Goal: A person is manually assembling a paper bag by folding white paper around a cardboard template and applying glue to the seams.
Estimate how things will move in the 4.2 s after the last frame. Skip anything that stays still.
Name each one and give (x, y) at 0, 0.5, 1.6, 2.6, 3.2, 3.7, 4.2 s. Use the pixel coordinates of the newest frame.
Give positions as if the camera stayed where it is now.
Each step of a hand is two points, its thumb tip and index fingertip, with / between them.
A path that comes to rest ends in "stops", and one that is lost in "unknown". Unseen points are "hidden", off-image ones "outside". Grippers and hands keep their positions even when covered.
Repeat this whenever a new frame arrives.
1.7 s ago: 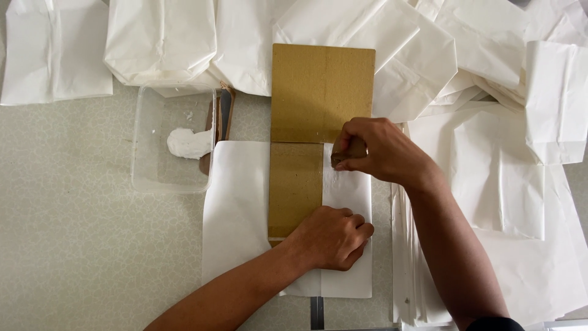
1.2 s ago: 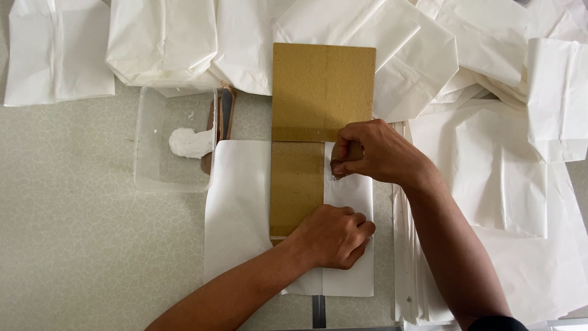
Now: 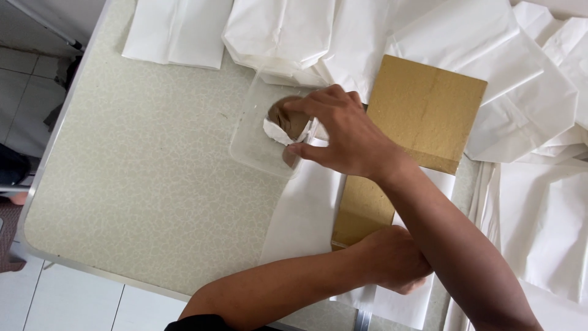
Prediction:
small cardboard glue spreader: (288, 115) (433, 187) (419, 212) (421, 204) (429, 190) (426, 188) (428, 207)
left hand: (419, 266)/(410, 267) (422, 272)/(416, 265) (408, 272)/(414, 268) (410, 286)/(419, 269) (405, 304)/(402, 280) (403, 307)/(406, 275) (400, 308)/(412, 268)
right hand: (294, 150)/(284, 108) (427, 180)/(436, 173) (398, 220)/(421, 212) (398, 214)/(422, 204) (405, 200)/(431, 192) (400, 199)/(425, 187) (403, 216)/(431, 209)

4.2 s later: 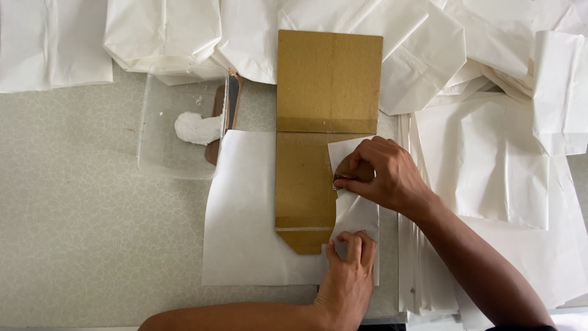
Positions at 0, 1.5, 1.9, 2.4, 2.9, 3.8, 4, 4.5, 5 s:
brown cardboard template: (322, 121) (322, 121) (322, 121) (322, 121) (322, 121) (323, 122) (322, 124) (338, 120) (352, 116)
white paper sheet: (266, 209) (266, 209) (266, 209) (266, 209) (266, 209) (335, 211) (335, 213) (348, 220) (371, 246)
small cardboard glue spreader: (356, 170) (350, 188) (350, 200) (351, 137) (351, 183) (396, 99) (398, 93) (435, 87) (477, 26)
left hand: (359, 272)/(361, 232) (371, 292)/(376, 253) (369, 292)/(375, 253) (373, 284)/(376, 250) (369, 290)/(375, 255) (297, 151)/(280, 120) (298, 153)/(281, 114) (306, 147)/(270, 108) (322, 161)/(283, 167)
right hand: (337, 184)/(358, 171) (330, 198)/(346, 190) (336, 224)/(346, 208) (332, 151)/(351, 137) (335, 205)/(350, 186) (373, 142)/(407, 95) (374, 139)/(413, 89) (397, 138)/(456, 84) (436, 98)/(499, 18)

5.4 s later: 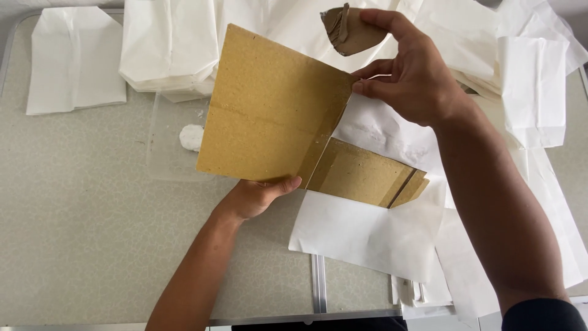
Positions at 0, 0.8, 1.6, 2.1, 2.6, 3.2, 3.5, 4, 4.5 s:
brown cardboard template: (308, 129) (300, 122) (319, 124) (310, 132) stops
white paper sheet: (367, 216) (313, 230) (333, 203) (334, 214) (333, 212) (333, 212) (331, 212) (330, 219) (328, 209)
small cardboard glue spreader: (352, 30) (355, 64) (389, 97) (346, 181) (348, 183) (344, 182) (345, 183) (344, 202) (345, 212)
left hand: (298, 179)/(300, 187) (270, 160)/(259, 140) (321, 160)/(326, 129) (319, 164)/(313, 140) (317, 163)/(312, 134) (312, 166)/(320, 151) (319, 171)/(322, 163) stops
right hand: (356, 87)/(359, 17) (351, 102)/(361, 55) (395, 104)/(399, 92) (343, 171)/(344, 168) (346, 174)/(343, 171) (338, 179)/(339, 175) (337, 181)/(336, 175) (330, 204)/(332, 199) (329, 216)/(335, 216)

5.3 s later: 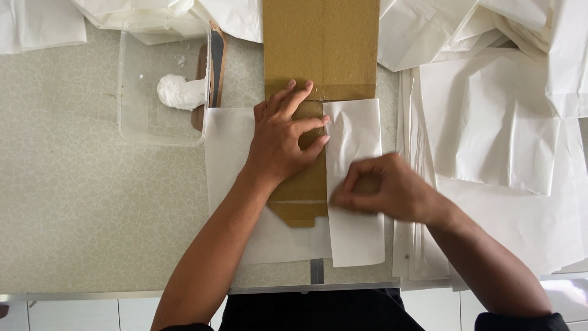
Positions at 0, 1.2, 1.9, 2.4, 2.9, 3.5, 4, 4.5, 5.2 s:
small cardboard glue spreader: (358, 188) (342, 233) (342, 180) (336, 221) (336, 262) (338, 221) (339, 254) (336, 231) (346, 226)
right hand: (336, 208)/(340, 201) (331, 246)/(334, 248) (326, 198)/(331, 196) (322, 232)/(328, 232) (326, 282)/(335, 280) (324, 230)/(331, 235) (327, 276)/(334, 273) (327, 235)/(331, 244) (326, 247)/(329, 248)

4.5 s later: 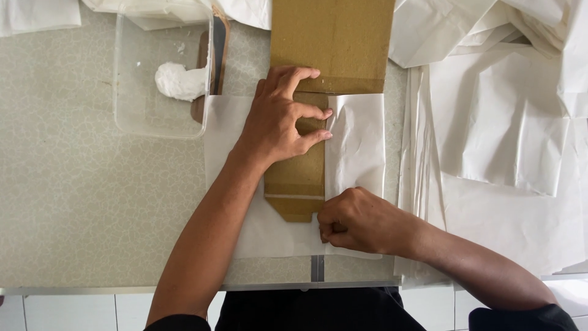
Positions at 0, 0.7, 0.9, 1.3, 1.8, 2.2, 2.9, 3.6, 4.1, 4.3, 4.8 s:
white paper sheet: (332, 177) (332, 177) (332, 177) (332, 177) (332, 177) (260, 187) (280, 165) (332, 181) (330, 180) (324, 182) (321, 181)
small cardboard glue spreader: (337, 228) (349, 225) (374, 96) (422, 57) stops
left hand: (325, 135)/(322, 121) (332, 136)/(327, 117) (327, 120)/(324, 119) (318, 104)/(309, 104) (314, 115)/(287, 152) (226, 134)/(235, 111) (265, 119)/(289, 103) (256, 112)/(270, 102) (269, 108)/(283, 107) (272, 110)/(295, 124) (305, 109)/(300, 109)
right hand: (327, 232)/(332, 241) (328, 246)/(331, 247) (377, 100)/(381, 67) (412, 69)/(412, 47) (286, 122)/(264, 88) (234, 117)/(230, 109) (342, 87)/(322, 70) (355, 100)/(353, 89) stops

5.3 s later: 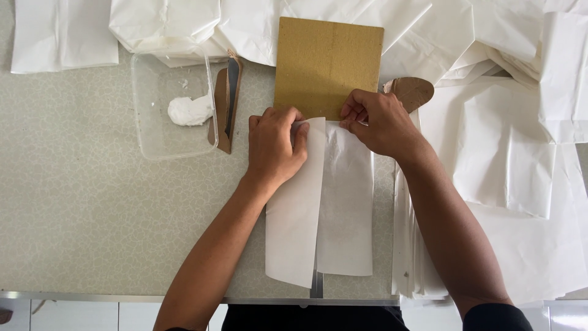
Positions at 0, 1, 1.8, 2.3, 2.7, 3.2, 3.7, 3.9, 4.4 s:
left hand: (305, 125)/(301, 126) (305, 128)/(305, 128) (311, 150)/(319, 131) (311, 148)/(316, 129) (312, 147)/(319, 128) (301, 303)/(273, 188) (292, 271)/(290, 258) (301, 229)/(322, 201) (306, 233)/(314, 225)
right hand: (345, 126)/(345, 117) (345, 126)/(344, 116) (347, 125)/(342, 115) (346, 126)/(344, 116) (327, 131)/(343, 117) stops

